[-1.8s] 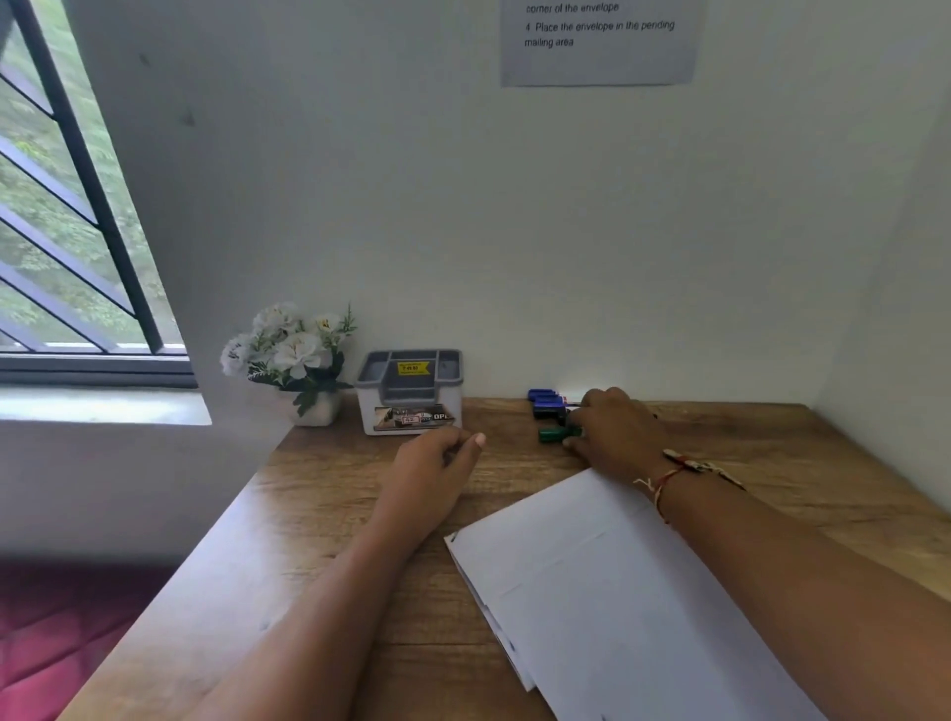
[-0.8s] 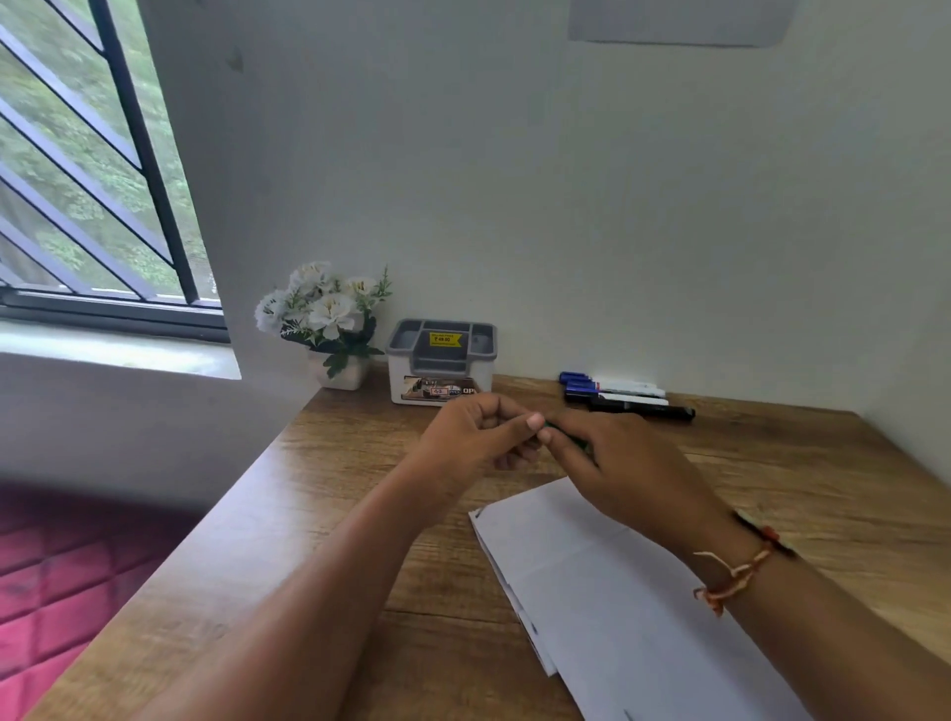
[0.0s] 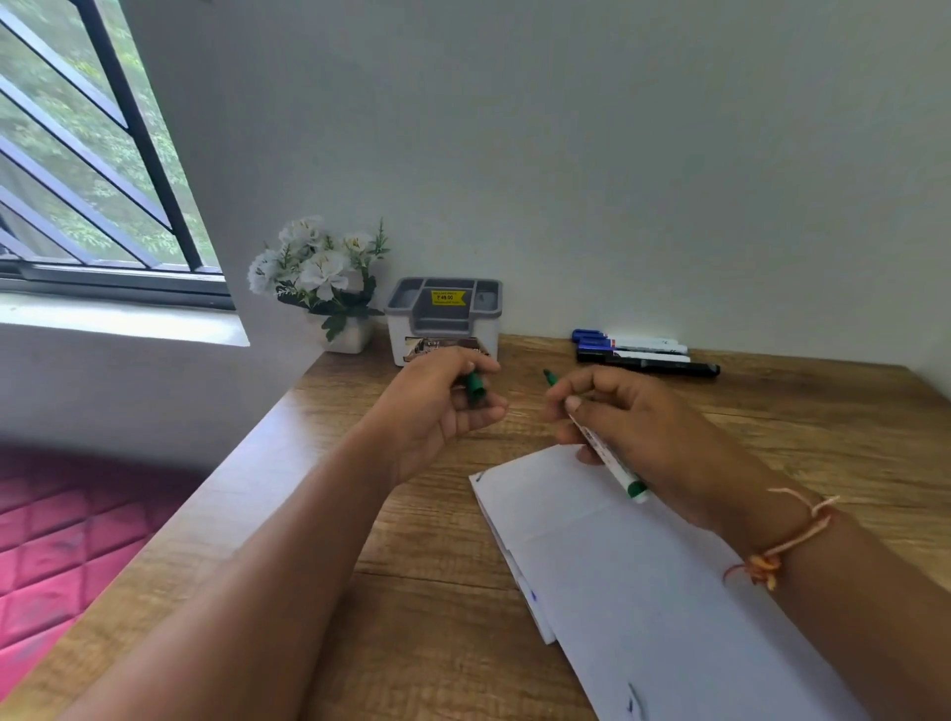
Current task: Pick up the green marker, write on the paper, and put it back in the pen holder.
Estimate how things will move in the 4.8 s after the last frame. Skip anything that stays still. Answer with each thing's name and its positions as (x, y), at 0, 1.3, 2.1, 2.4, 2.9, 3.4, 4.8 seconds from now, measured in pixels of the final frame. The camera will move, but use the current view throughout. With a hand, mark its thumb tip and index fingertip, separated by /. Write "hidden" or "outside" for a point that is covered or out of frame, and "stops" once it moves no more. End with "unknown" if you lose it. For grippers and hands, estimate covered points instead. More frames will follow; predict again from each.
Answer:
green-capped marker: (597, 443) (551, 458) (554, 457) (556, 454) (560, 455) (564, 453) (570, 448)
left hand: (472, 365)/(500, 370) (476, 478)/(484, 474) stops
right hand: (575, 400)/(549, 397) (487, 475)/(495, 476) (497, 476)/(505, 484) (505, 474)/(507, 477) (505, 474)/(509, 479) (510, 472)/(511, 474) (520, 471)/(518, 468)

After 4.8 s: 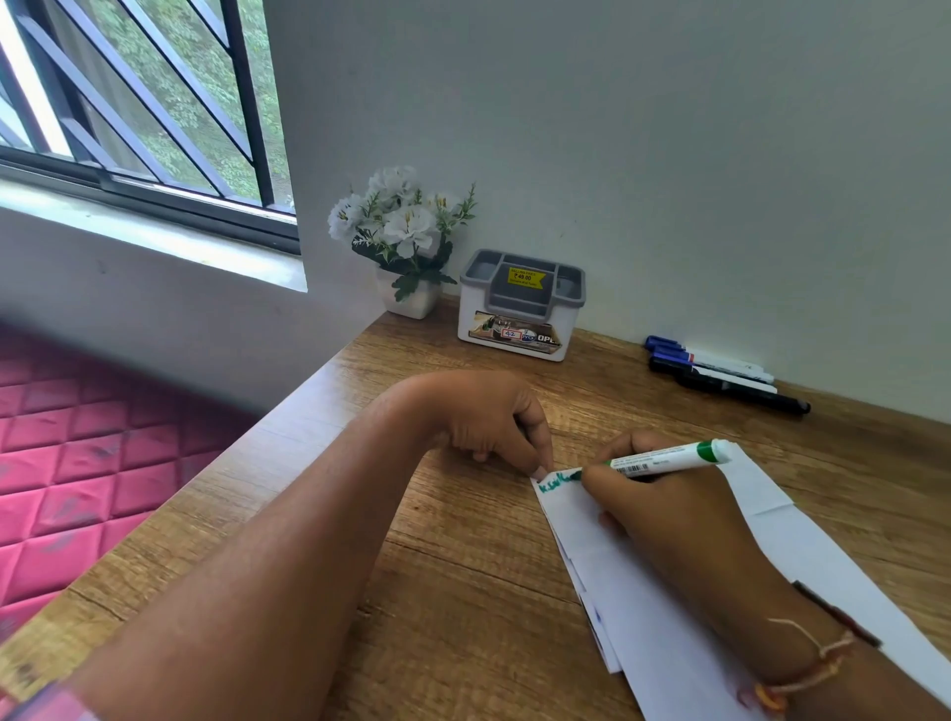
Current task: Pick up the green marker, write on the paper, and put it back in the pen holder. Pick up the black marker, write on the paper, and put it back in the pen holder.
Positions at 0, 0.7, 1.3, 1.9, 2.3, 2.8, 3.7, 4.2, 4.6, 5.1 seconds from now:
green-capped marker: (654, 462) (686, 447) (730, 419) (709, 420) (703, 422) (684, 415) (504, 265) (513, 292) stops
left hand: (542, 472)/(547, 470) (546, 457)/(552, 458) (588, 406)/(598, 368) (586, 348)/(590, 352) (591, 347)/(604, 374) (611, 363)/(630, 378) (489, 244)/(484, 241) (517, 269)/(487, 259) (702, 404)/(704, 384) (676, 391)/(685, 367)
right hand: (591, 475)/(590, 472) (620, 434)/(614, 432) (697, 382)/(670, 369) (688, 383)/(654, 374) (683, 386)/(647, 373) (669, 392)/(654, 388) (621, 412)/(616, 387) (617, 416)/(619, 382) (694, 420)/(688, 401) (696, 416)/(698, 397)

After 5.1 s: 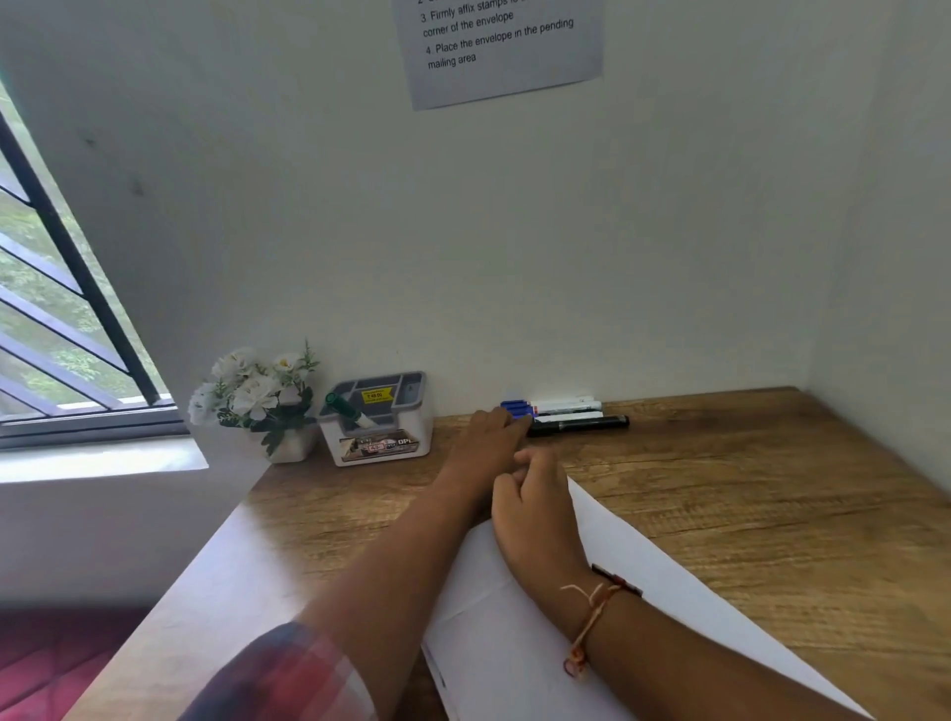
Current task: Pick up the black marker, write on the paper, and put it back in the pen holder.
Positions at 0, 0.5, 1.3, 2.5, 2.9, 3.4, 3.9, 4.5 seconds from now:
black marker: (576, 425) (546, 433) (505, 471) (512, 499) (498, 508) (500, 522) stops
left hand: (521, 445)/(527, 421) (511, 445)/(508, 440) (428, 465)/(460, 459) (428, 574)/(437, 543) (428, 587)/(441, 545) stops
right hand: (510, 470)/(513, 452) (509, 462)/(508, 459) (456, 449)/(437, 466) (463, 502)/(459, 513) (448, 525)/(448, 534) (455, 532)/(451, 542) (461, 536)/(456, 544) (460, 538)/(460, 545)

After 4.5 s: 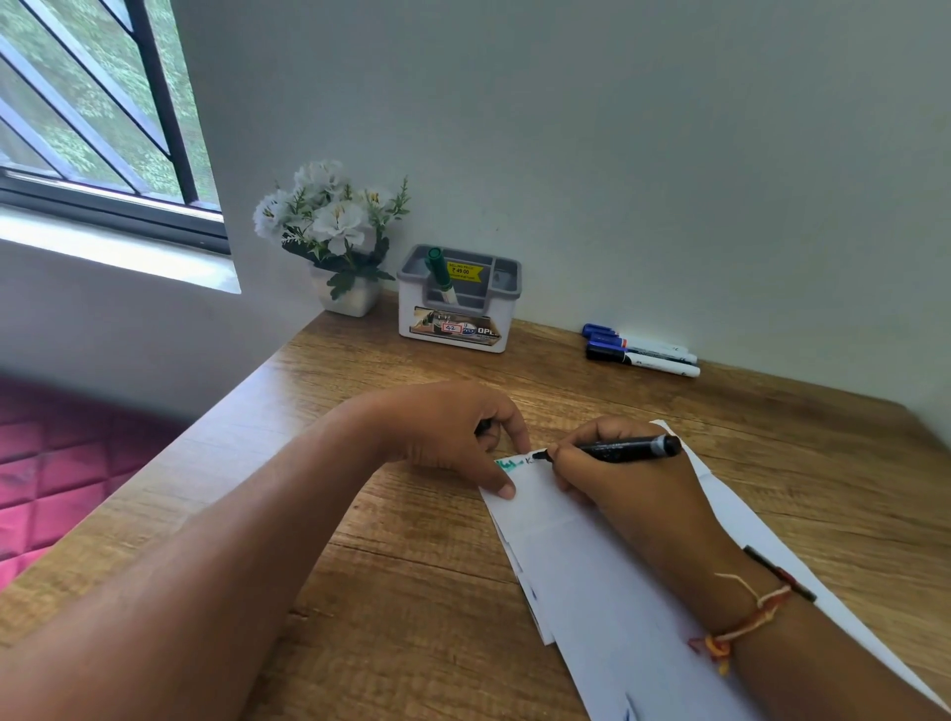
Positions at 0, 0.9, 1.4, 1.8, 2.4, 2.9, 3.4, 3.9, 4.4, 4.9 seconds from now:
black marker: (612, 450) (619, 450) (625, 445) (626, 444) (632, 448) (643, 439) (664, 406) (642, 404) (625, 410) (628, 404)
left hand: (515, 487)/(528, 450) (514, 486)/(528, 450) (514, 486)/(528, 449) (516, 487)/(527, 450) (513, 489)/(526, 450) (513, 487)/(526, 450) (496, 320)/(521, 345) (518, 328)/(551, 368) (533, 336)/(563, 371) (553, 346)/(579, 373)
right hand: (557, 450)/(555, 457) (565, 451)/(559, 455) (569, 452)/(565, 457) (574, 449)/(569, 456) (576, 450)/(570, 456) (586, 424)/(582, 432) (626, 381)/(607, 364) (625, 385)/(590, 369) (609, 392)/(582, 370) (601, 390)/(591, 382)

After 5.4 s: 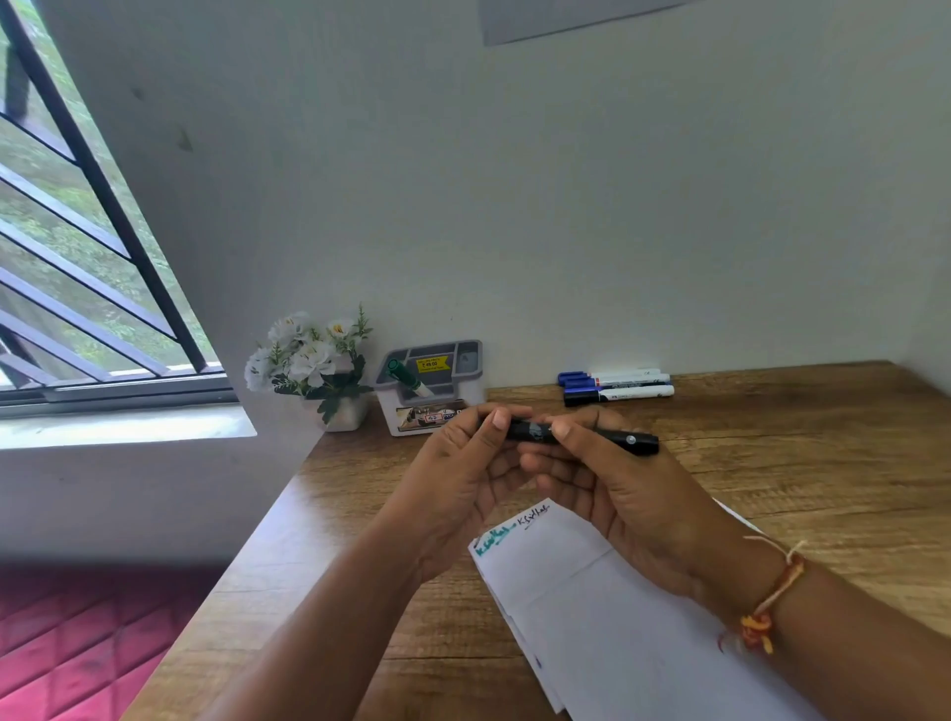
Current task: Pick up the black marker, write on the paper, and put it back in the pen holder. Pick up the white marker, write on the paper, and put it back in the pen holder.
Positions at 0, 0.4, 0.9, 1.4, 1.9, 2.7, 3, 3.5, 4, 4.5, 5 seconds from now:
black marker: (584, 437) (428, 363) (455, 342) (469, 359) stops
white marker with black cap: (618, 392) (618, 392) (618, 392) (618, 392) (627, 393) (569, 406) (617, 445) (621, 447) (633, 449) (663, 429) (622, 472)
left hand: (503, 416)/(532, 414) (397, 345)/(393, 348) (462, 344)/(458, 341) (577, 428)/(576, 400) (594, 411)/(588, 378) (516, 433)/(534, 436) (531, 468)/(543, 458) (543, 478)/(565, 452) (537, 461)/(563, 445) (486, 436)/(510, 424) (550, 547)/(545, 500)
right hand: (560, 426)/(538, 423) (555, 453)/(550, 443) (532, 488)/(532, 485) (549, 476)/(557, 487) (548, 474)/(556, 480) (560, 428)/(550, 461) (580, 420)/(542, 448) (548, 434)/(538, 460) (565, 437)/(541, 454) (592, 409)/(559, 431) (565, 474)/(562, 480)

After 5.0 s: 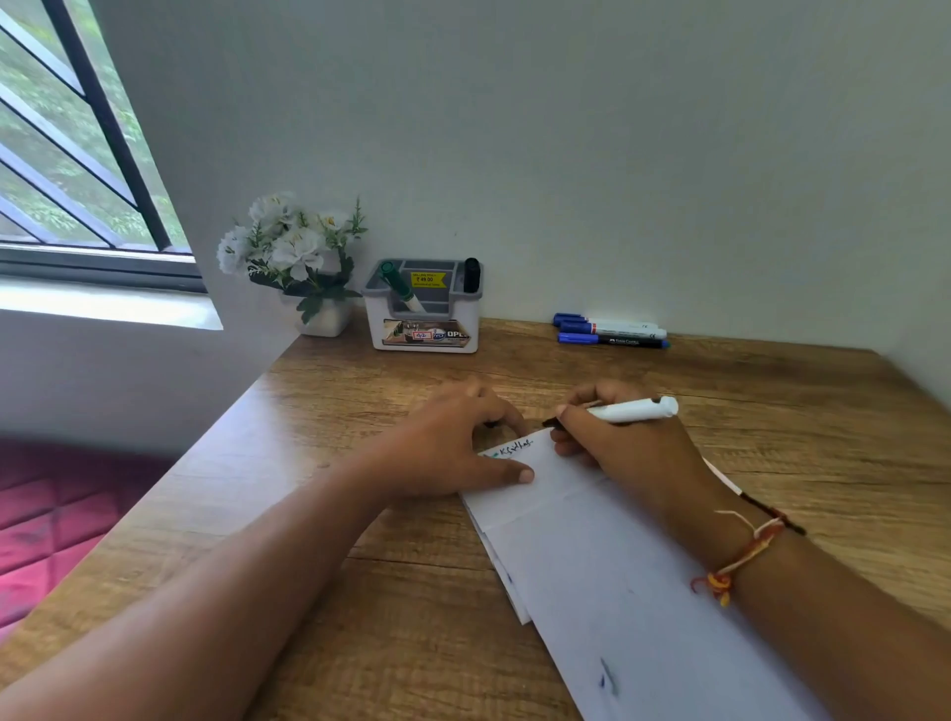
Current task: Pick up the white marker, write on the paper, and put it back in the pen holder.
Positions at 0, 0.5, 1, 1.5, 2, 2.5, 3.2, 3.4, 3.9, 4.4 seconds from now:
right hand: (558, 406)/(554, 411) (558, 411)/(558, 432) (557, 415)/(559, 437) (562, 415)/(565, 434) (567, 420)/(563, 432) (568, 416)/(566, 427) (572, 415)/(572, 425) stops

